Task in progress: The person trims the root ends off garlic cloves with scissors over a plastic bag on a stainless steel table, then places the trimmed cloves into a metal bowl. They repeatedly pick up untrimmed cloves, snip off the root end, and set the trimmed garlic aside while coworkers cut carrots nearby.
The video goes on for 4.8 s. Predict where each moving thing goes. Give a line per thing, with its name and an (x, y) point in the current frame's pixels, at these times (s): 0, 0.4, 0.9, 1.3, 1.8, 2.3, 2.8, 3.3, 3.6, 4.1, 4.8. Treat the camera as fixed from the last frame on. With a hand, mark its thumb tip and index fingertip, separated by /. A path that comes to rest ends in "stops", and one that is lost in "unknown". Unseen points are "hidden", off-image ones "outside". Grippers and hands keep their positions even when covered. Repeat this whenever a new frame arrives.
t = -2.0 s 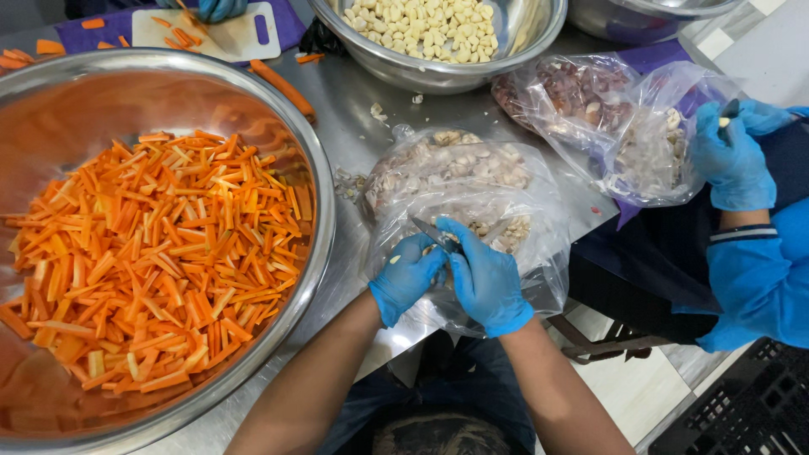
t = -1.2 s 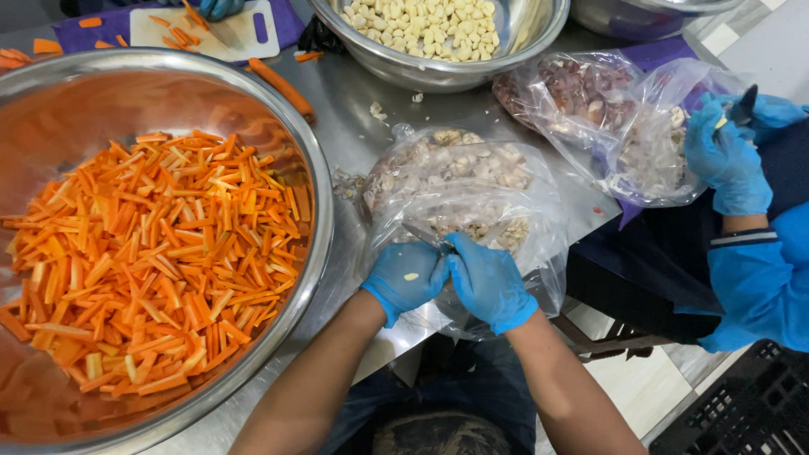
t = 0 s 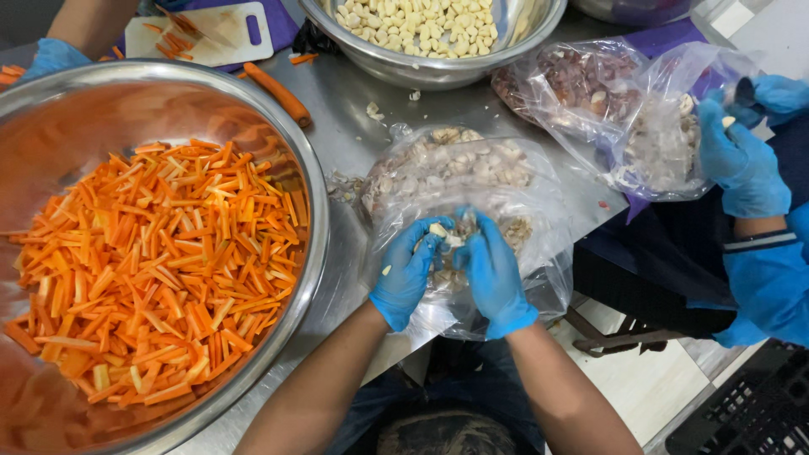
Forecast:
small paring knife: (469, 227) (442, 243) (449, 243) (462, 240) (503, 237) (480, 246) (478, 243) (476, 240) (475, 238) (469, 247) (483, 244)
garlic clove: (439, 230) (435, 230) (429, 229) (429, 228) (426, 231) (445, 239) (511, 60) hidden hidden hidden hidden
small cluster of garlic cloves: hidden hidden hidden hidden hidden (419, 248) (419, 231) (429, 228) (439, 233) (437, 236) (429, 237)
left hand: (438, 235)/(450, 226) (433, 236)/(445, 222) (433, 234)/(443, 230) (422, 225)/(434, 220) (427, 235)/(442, 220) (441, 246)/(446, 242) (435, 230)/(440, 230) (431, 235)/(444, 212) (442, 246)/(443, 224) stops
right hand: (471, 241)/(467, 217) (453, 262)/(447, 212) (454, 256)/(443, 223) (469, 244)/(450, 231) (484, 242)/(488, 205) (451, 256)/(452, 230) (535, 132)/(558, 93) (466, 248)/(462, 217) (448, 253)/(447, 222) (442, 251)/(446, 236) (458, 251)/(456, 224)

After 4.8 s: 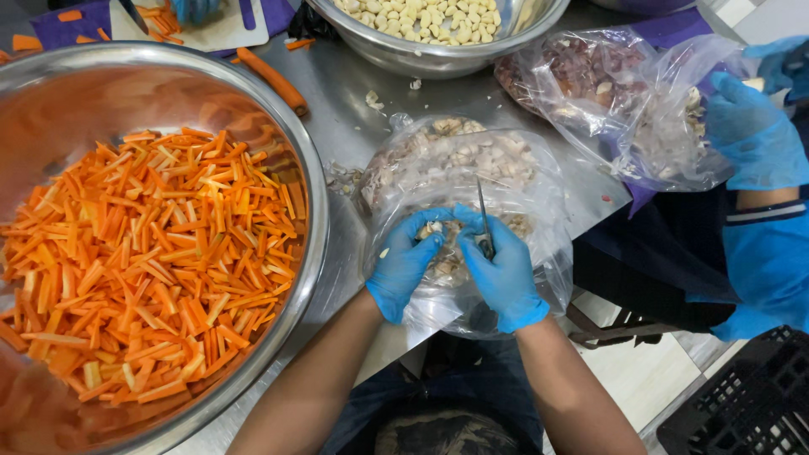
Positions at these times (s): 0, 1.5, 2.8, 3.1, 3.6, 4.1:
small paring knife: (488, 236) (506, 229) (443, 237) (452, 231) (465, 222) (466, 241)
small cluster of garlic cloves: (432, 229) (444, 230) (450, 236) (445, 239) (450, 229) (444, 230)
left hand: (441, 238)/(451, 218) (445, 234)/(454, 221) (445, 247)/(447, 242) (448, 249)/(452, 240) (447, 237)/(441, 223) (444, 241)/(449, 217)
right hand: (462, 243)/(460, 217) (476, 231)/(475, 219) (454, 248)/(451, 219) (454, 245)/(452, 224) (471, 224)/(466, 230) (476, 225)/(453, 227)

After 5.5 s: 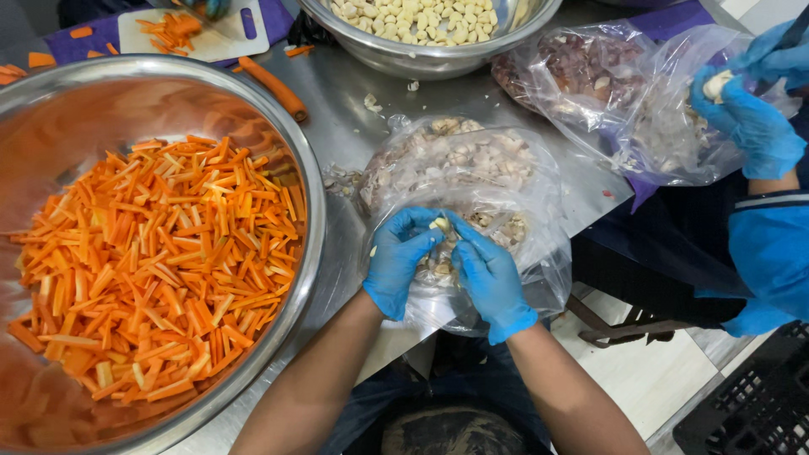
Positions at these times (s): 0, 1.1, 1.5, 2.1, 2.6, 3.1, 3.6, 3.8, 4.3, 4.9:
left hand: (439, 233)/(441, 214) (439, 234)/(445, 214) (440, 237)/(446, 221) (437, 230)/(442, 213) (434, 229)/(440, 212) (433, 228)/(440, 214) (441, 229)/(443, 207) (440, 225)/(445, 209) (434, 211)/(449, 206) (441, 216)/(452, 202)
right hand: (460, 247)/(453, 218) (466, 247)/(455, 222) (460, 259)/(454, 221) (458, 252)/(452, 219) (457, 257)/(453, 222) (455, 256)/(449, 224) (466, 244)/(456, 224) (468, 243)/(459, 222) (473, 230)/(463, 209) (474, 229)/(461, 218)

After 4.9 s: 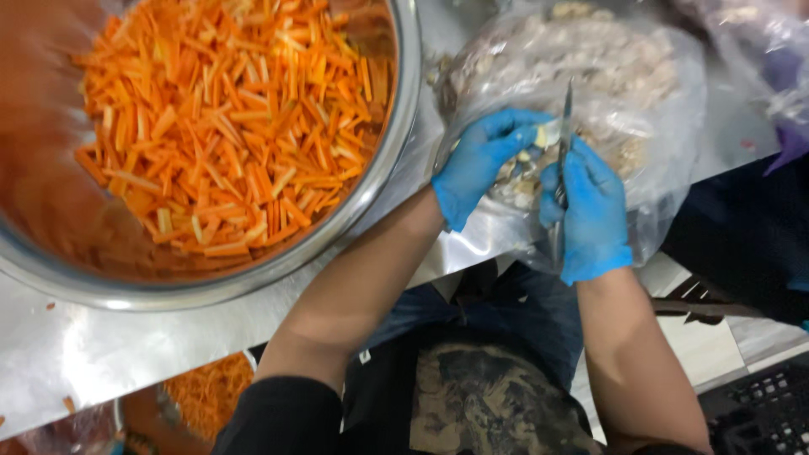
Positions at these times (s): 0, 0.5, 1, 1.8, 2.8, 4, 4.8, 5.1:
small paring knife: (562, 152) (561, 157) (574, 146) (543, 144) (596, 169) (497, 172) (483, 176) (482, 167)
small cluster of garlic cloves: (544, 134) (540, 138) (518, 134) hidden hidden hidden hidden hidden
piece of garlic bulb: hidden hidden hidden hidden (500, 140) (495, 155) (485, 157) (479, 149)
left hand: (533, 132)/(549, 119) (531, 136)/(543, 133) (518, 139)/(536, 122) outside (487, 123)/(516, 117) (491, 144)/(504, 147) (473, 137)/(487, 152) (467, 138)/(479, 145)
right hand: (570, 156)/(557, 140) (568, 166)/(560, 141) (576, 165)/(571, 139) (555, 156)/(550, 148) (621, 151)/(574, 144) (507, 189)/(526, 127) (500, 197)/(513, 133) (493, 192)/(508, 130)

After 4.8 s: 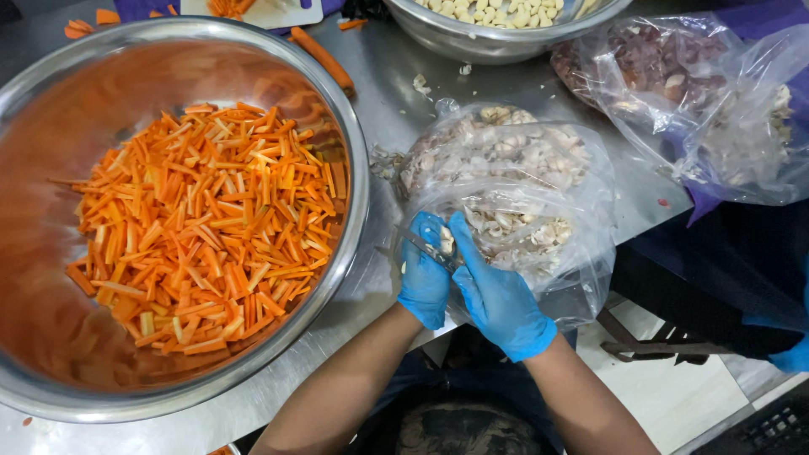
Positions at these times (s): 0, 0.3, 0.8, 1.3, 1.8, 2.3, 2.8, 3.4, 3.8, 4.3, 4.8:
small paring knife: (442, 259) (440, 252) (447, 256) (457, 227) (458, 231) (458, 230) (475, 215) (493, 228) (483, 235) (469, 245) (511, 235)
piece of garlic bulb: (445, 240) (439, 234) (453, 245) (463, 230) (465, 232) (467, 232) (460, 236) (451, 241) (454, 234) (462, 240) (466, 235)
left hand: (432, 224)/(446, 235) (427, 225)/(438, 230) (442, 235)/(451, 232) (452, 224)/(453, 224) (455, 232)/(454, 223) (459, 226)/(468, 224) (475, 236)/(468, 233) (448, 219)/(462, 224) (449, 223)/(460, 225) (461, 230)/(463, 229) (458, 222)/(476, 230)
right hand: (460, 276)/(462, 221) (452, 273)/(458, 220) (462, 265)/(462, 224) (469, 242)/(467, 214) (471, 246)/(468, 217) (473, 241)/(470, 220) (484, 228)/(477, 225) (501, 222)/(479, 236) (508, 236)/(525, 188) (487, 262)/(488, 207) (482, 239)/(489, 209)

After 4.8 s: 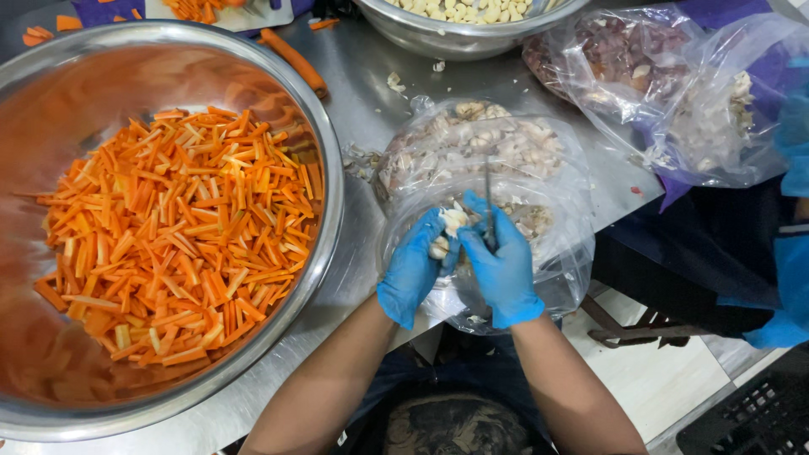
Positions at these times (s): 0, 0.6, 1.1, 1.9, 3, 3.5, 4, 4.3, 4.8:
small paring knife: (490, 227) (452, 239) (509, 229) (470, 235) (464, 234) (459, 240) (460, 236) (459, 239) (483, 237)
piece of garlic bulb: (446, 230) (449, 217) (460, 227) (437, 244) (431, 235) (426, 235) (434, 242) (429, 239) (431, 232)
left hand: (438, 218)/(456, 224) (436, 218)/(458, 202) (451, 237)/(456, 225) (460, 244)/(457, 236) (449, 234)/(449, 228) (445, 232)/(446, 226) (451, 234)/(451, 226) (447, 229)/(454, 226) (448, 230)/(457, 224)
right hand: (462, 233)/(467, 203) (452, 251)/(454, 224) (476, 236)/(477, 228) (489, 262)/(480, 217) (480, 264)/(467, 222) (467, 258)/(461, 221) (468, 254)/(462, 224) (468, 260)/(461, 228) (489, 257)/(491, 206)

